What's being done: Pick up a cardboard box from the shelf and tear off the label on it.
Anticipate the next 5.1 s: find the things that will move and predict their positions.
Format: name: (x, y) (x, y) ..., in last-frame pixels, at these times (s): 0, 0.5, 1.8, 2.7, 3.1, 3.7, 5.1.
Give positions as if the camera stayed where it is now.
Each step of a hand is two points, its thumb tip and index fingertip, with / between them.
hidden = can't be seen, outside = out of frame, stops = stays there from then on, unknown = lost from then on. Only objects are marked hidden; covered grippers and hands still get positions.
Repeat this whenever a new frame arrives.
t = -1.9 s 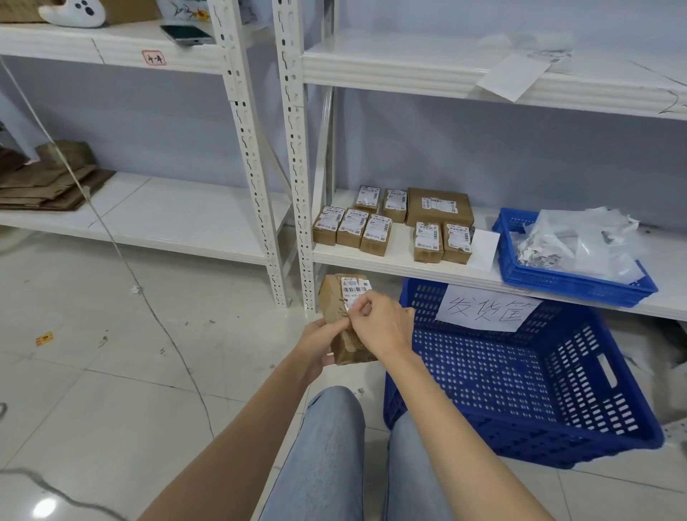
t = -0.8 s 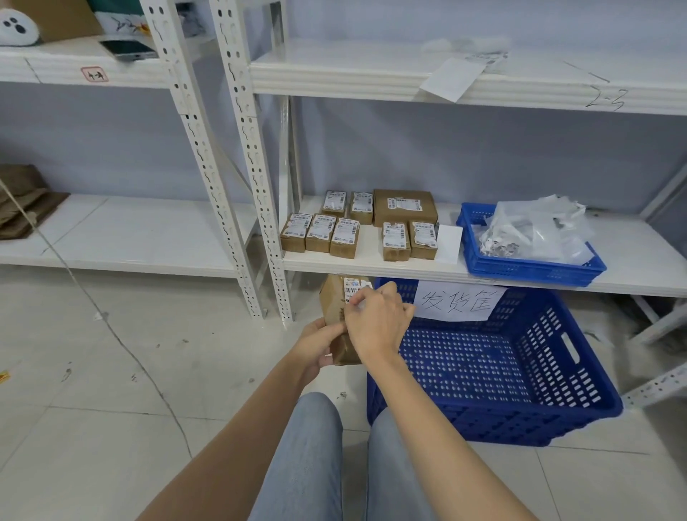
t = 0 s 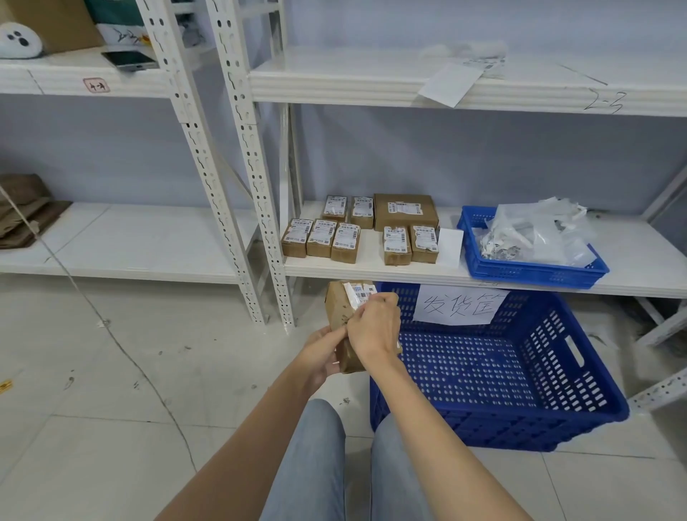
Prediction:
small taped cardboard box: (348, 325) (353, 321) (342, 326) (344, 330) (345, 333) (340, 338) (337, 347)
worn white shipping label: (361, 295) (366, 291) (352, 298) (354, 307) (356, 307) (352, 327) (340, 330)
left hand: (354, 327)/(359, 330) (358, 326)/(364, 326) (342, 298)/(329, 309) (342, 304)/(339, 312) (346, 310)/(335, 316) (328, 319)/(336, 329) (333, 308)/(340, 325)
right hand: (358, 308)/(367, 299) (375, 302)/(378, 300) (344, 299)/(341, 309) (358, 306)/(351, 307) (351, 295)/(354, 315) (363, 295)/(357, 311) (354, 314)/(348, 311)

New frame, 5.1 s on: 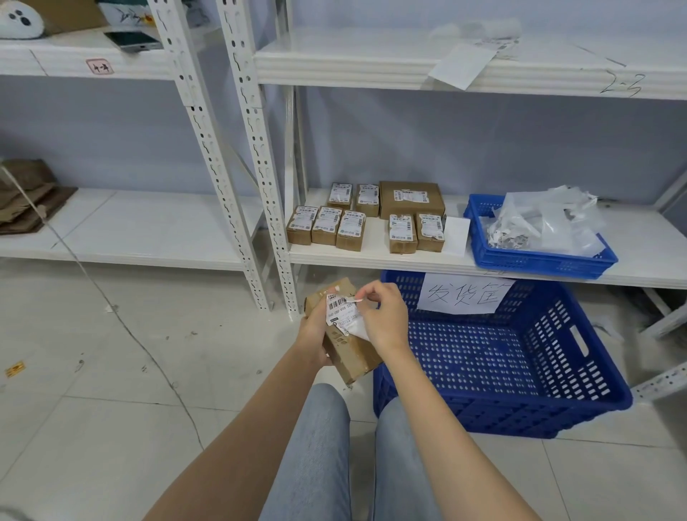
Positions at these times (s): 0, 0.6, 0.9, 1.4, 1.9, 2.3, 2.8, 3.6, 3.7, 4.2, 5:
small taped cardboard box: (343, 332) (341, 334) (347, 336) (351, 339) (349, 339) (345, 335) (338, 330) (337, 324) (335, 324) (332, 324) (322, 326)
worn white shipping label: (347, 316) (341, 321) (349, 323) (353, 328) (358, 331) (358, 321) (360, 311) (363, 308) (364, 312) (365, 319) (364, 329)
left hand: (339, 294)/(346, 311) (338, 291)/(349, 317) (343, 296)/(357, 319) (351, 298)/(361, 319) (349, 299)/(358, 318) (342, 292)/(344, 312) (334, 291)/(336, 309) (346, 312)/(331, 307) (343, 313)/(330, 308) (338, 314)/(324, 311) (329, 314)/(319, 319)
right hand: (360, 300)/(355, 297) (358, 315)/(355, 317) (368, 307)/(358, 307) (357, 316)/(352, 321) (364, 311)/(363, 314) (363, 300)/(366, 302) (347, 307)/(359, 299) (357, 312)/(358, 331) (358, 312)/(358, 331) (365, 316)/(360, 310) (372, 319)/(363, 315)

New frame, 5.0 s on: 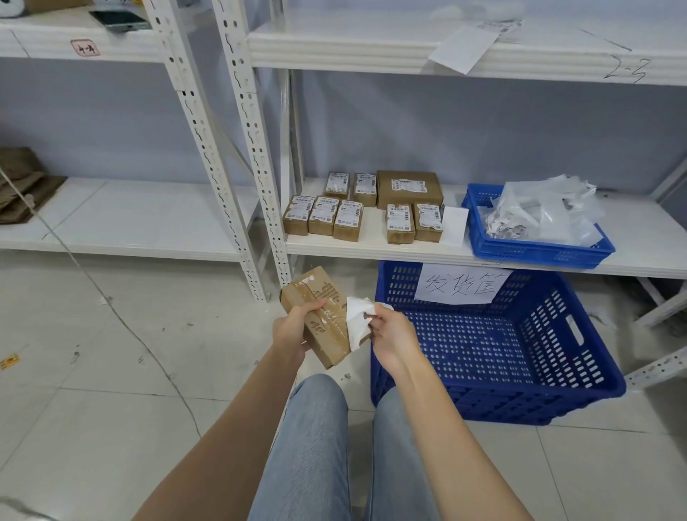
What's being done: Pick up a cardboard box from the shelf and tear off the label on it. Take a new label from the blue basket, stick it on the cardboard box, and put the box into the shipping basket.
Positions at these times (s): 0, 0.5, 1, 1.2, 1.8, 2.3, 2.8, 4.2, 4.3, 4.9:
small taped cardboard box: (320, 317) (315, 322) (339, 325) (363, 315) (396, 239) (404, 217) (398, 216) stops
worn white shipping label: (362, 320) (365, 320) (380, 297) (403, 293) (422, 220) (422, 205) (483, 201) (497, 215) (506, 218) hidden
left hand: (327, 305)/(316, 310) (319, 307)/(309, 315) (346, 296)/(338, 312) (371, 311)/(350, 310) (406, 230)/(387, 229) (403, 215)/(392, 214) (445, 213)/(442, 207) (476, 245)/(478, 239) (461, 247)/(467, 245) (430, 244)/(434, 238)
right hand: (370, 309)/(361, 306) (379, 307)/(363, 305) (401, 298)/(377, 300) (425, 295)/(400, 296) (433, 222)/(420, 224) (434, 206)/(422, 208) (487, 200)/(489, 202) (501, 216)/(501, 217) (480, 213)/(479, 217) (456, 242)/(453, 236)

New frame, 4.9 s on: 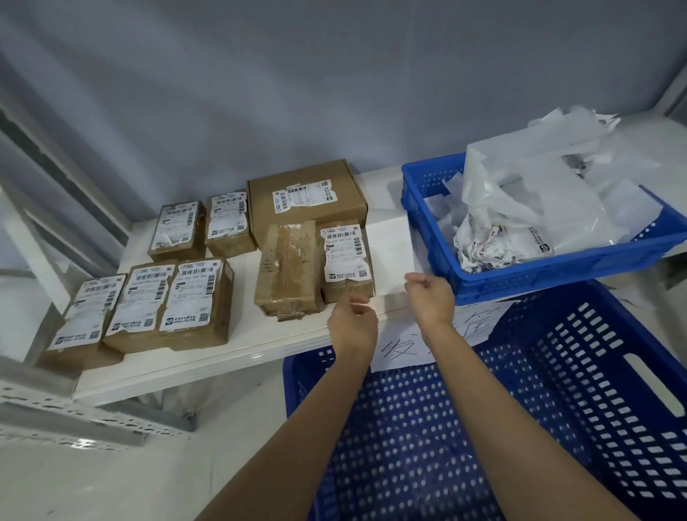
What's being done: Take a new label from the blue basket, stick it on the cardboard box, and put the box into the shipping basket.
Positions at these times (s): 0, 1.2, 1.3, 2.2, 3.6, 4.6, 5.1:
fresh white shipping label: hidden (370, 271) (373, 271) (377, 271) (383, 285) stops
left hand: (363, 312)/(368, 298) (359, 280)/(351, 270) (359, 282)/(366, 274) (376, 277)/(379, 269) (372, 276)/(378, 279) (379, 285)/(381, 281) (374, 285)/(378, 284)
right hand: (411, 288)/(402, 276) (384, 280)/(383, 271) (392, 276)/(385, 274) (391, 268)/(381, 270) (387, 268)/(383, 279) (391, 278)/(382, 286) (388, 279)/(379, 286)

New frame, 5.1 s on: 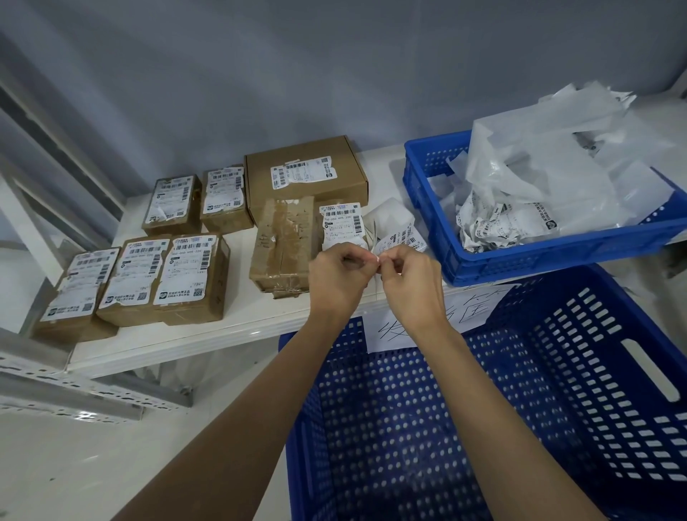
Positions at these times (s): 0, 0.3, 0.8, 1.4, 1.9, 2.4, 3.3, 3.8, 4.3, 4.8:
fresh white shipping label: (381, 263) (381, 264) (383, 256) (451, 312) (442, 274) (353, 250) (271, 241) (262, 236) (272, 225) (270, 226)
folded strip of white labels: (394, 228) (395, 229) (396, 227) (390, 239) (401, 231) (406, 253) (408, 227) (419, 285) (394, 405) (394, 405)
left hand: (372, 263)/(376, 262) (372, 265)/(376, 261) (353, 254)/(356, 255) (325, 210)/(331, 212) (375, 213)/(372, 211) (332, 265)/(343, 255) (250, 238)/(251, 241) (252, 251)/(250, 239) (252, 221)/(261, 221) (249, 226)/(250, 224)
right hand: (387, 256)/(377, 264) (388, 257)/(377, 263) (405, 260)/(398, 263) (488, 344)/(463, 340) (474, 273)/(466, 270) (381, 264)/(389, 269) (394, 39)/(374, 38) (343, 200)/(352, 229) (283, 243)/(280, 246) (280, 247)/(274, 251)

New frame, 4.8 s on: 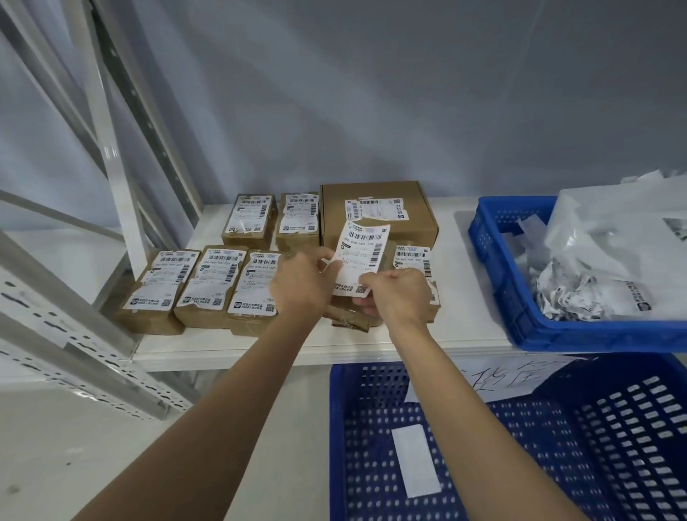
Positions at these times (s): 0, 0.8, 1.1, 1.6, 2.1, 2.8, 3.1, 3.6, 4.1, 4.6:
small taped cardboard box: (356, 279) (356, 279) (361, 277) (365, 282) (365, 282) (366, 251) (404, 276) (501, 448) (476, 471) (477, 474)
fresh white shipping label: (357, 259) (358, 266) (362, 269) (365, 269) (365, 269) (365, 248) (404, 268) (500, 444) (478, 469) (478, 474)
left hand: (336, 255)/(334, 253) (339, 269)/(320, 257) (340, 268)/(325, 279) (349, 278)/(356, 245) (360, 264)/(351, 243) (362, 257)/(342, 244) (403, 283)/(374, 268) (498, 463)/(483, 469) (469, 490)/(466, 487) (443, 485)/(445, 486)
right hand: (364, 281)/(362, 284) (364, 279)/(360, 290) (394, 288)/(368, 302) (371, 274)/(376, 248) (368, 267)/(379, 240) (377, 265)/(388, 261) (428, 288)/(440, 287) (531, 474)/(532, 468) (507, 490)/(502, 490) (499, 484)/(510, 476)

